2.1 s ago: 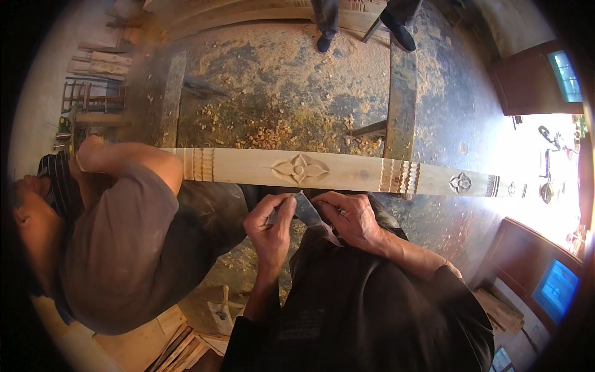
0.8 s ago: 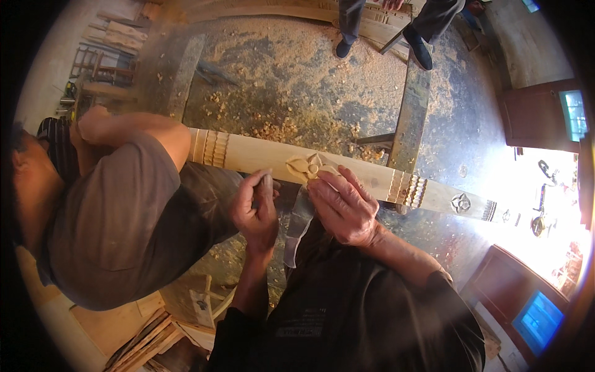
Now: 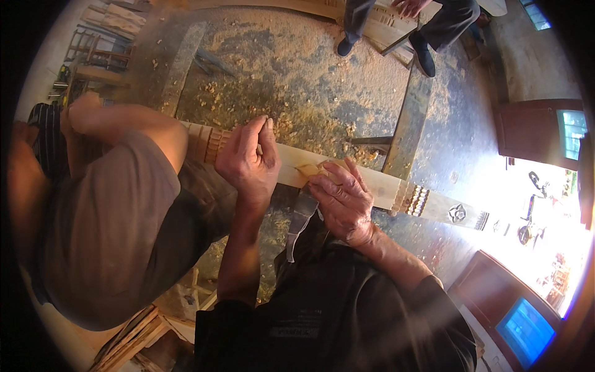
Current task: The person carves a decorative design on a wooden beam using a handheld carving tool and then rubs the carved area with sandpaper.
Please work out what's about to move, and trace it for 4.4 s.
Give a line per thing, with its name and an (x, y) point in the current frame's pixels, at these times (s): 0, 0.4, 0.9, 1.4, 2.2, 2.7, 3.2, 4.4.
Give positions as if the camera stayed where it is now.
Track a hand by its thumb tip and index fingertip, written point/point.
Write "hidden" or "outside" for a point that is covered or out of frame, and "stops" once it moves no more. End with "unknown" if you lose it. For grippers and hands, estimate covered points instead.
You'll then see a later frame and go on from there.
gray sandpaper strip: (300, 219) (298, 218) (277, 207) (298, 221) (299, 220) (278, 210) (300, 222) (286, 216)
right hand: (320, 199)/(312, 187) (318, 197)/(307, 184) (311, 196)/(300, 177) (320, 204)/(311, 184) (319, 200)/(310, 183) (311, 198)/(301, 181) (318, 203)/(310, 187) (316, 201)/(314, 185)

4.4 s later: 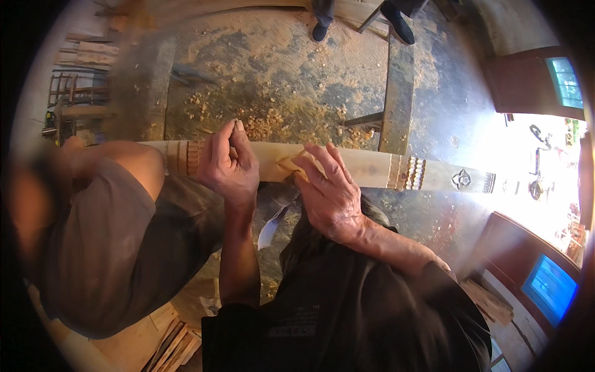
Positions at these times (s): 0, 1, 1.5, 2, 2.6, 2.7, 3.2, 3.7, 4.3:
right hand: (306, 193)/(300, 177) (314, 197)/(305, 181) (304, 193)/(296, 177) (308, 195)/(300, 179) (310, 196)/(301, 179) (311, 196)/(303, 180) (312, 197)/(302, 182) (301, 195)/(290, 179) (298, 194)/(286, 178)

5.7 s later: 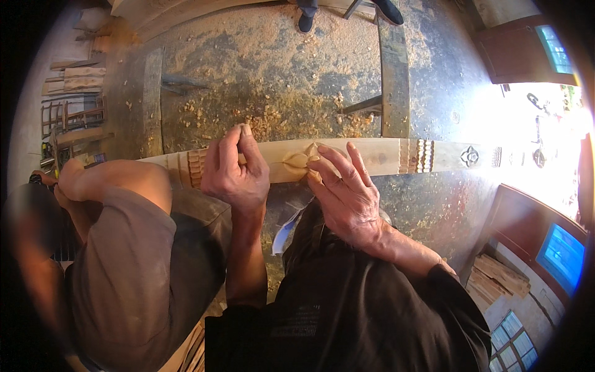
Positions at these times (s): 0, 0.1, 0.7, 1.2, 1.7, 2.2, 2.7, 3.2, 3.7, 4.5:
gray sandpaper strip: (291, 219) (295, 218) (296, 219) (299, 220) (295, 217) (298, 216) (301, 219) (316, 242) (326, 193) (276, 104)
right hand: (323, 195)/(314, 177) (323, 195)/(314, 177) (322, 195)/(314, 177) (325, 193)/(316, 178) (321, 191)/(311, 175) (317, 190)/(305, 174) (325, 195)/(313, 176) (337, 227)/(326, 213) (327, 222)/(323, 222) (306, 139)/(296, 126)

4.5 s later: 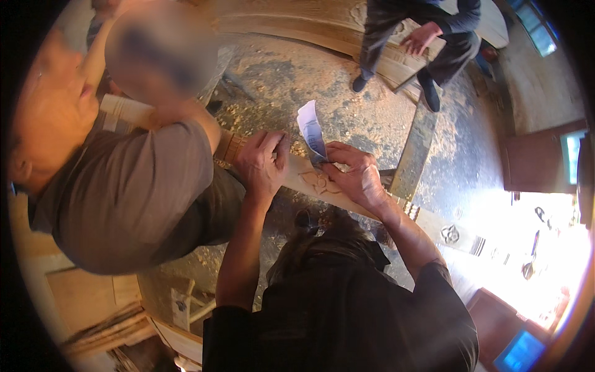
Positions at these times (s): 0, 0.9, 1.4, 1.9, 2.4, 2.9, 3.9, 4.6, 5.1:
gray sandpaper strip: (312, 133) (300, 133) (303, 138) (292, 160) (283, 142) (312, 152) (296, 148) (293, 155) (290, 154)
left hand: (286, 137)/(282, 135) (312, 155)/(299, 139) (279, 135)/(278, 118) (270, 126)/(267, 110) (269, 127)/(265, 113) (270, 124)/(265, 112) (267, 121)/(266, 114) stops
right hand: (323, 168)/(319, 155) (321, 165)/(321, 151) (325, 166)/(321, 152) (321, 168)/(314, 158) (312, 163)/(301, 151) (324, 170)/(314, 160) (314, 168)/(307, 158) stops

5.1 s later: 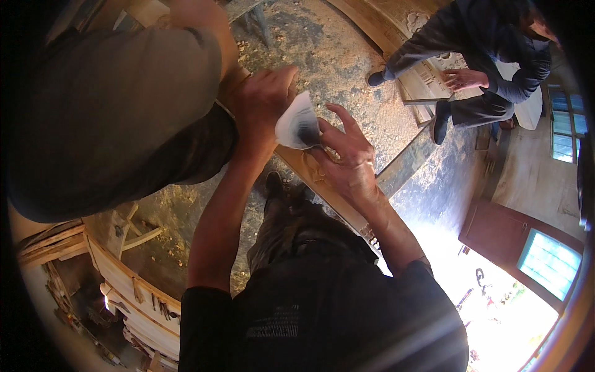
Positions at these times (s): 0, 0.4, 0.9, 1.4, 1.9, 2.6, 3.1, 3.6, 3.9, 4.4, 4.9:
gray sandpaper strip: (299, 125) (325, 125) (295, 128) (327, 121) (303, 135) (323, 140) (329, 130) (325, 126) (320, 131) (328, 145) (354, 129)
right hand: (315, 151)/(313, 133) (324, 156)/(322, 135) (309, 149)/(307, 130) (327, 154)/(327, 140) (326, 153)/(323, 136) (326, 156)/(325, 134) (321, 156)/(318, 137) (322, 154)/(321, 134) (322, 155)/(321, 136) (326, 157)/(321, 140) (336, 158)/(340, 139)

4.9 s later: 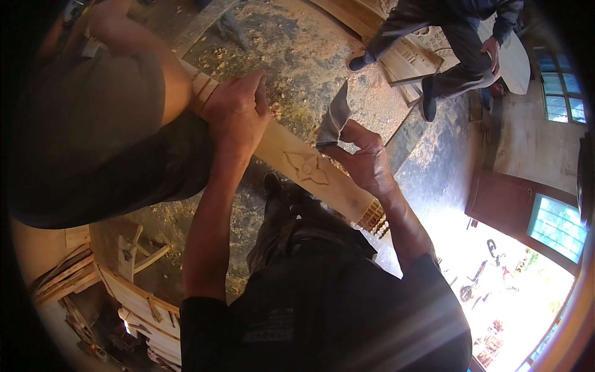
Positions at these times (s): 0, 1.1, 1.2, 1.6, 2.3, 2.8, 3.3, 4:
gray sandpaper strip: (334, 118) (300, 135) (297, 139) (298, 135) (304, 124) (290, 139) (302, 128) (303, 129)
right hand: (321, 150)/(321, 131) (316, 152)/(308, 138) stops

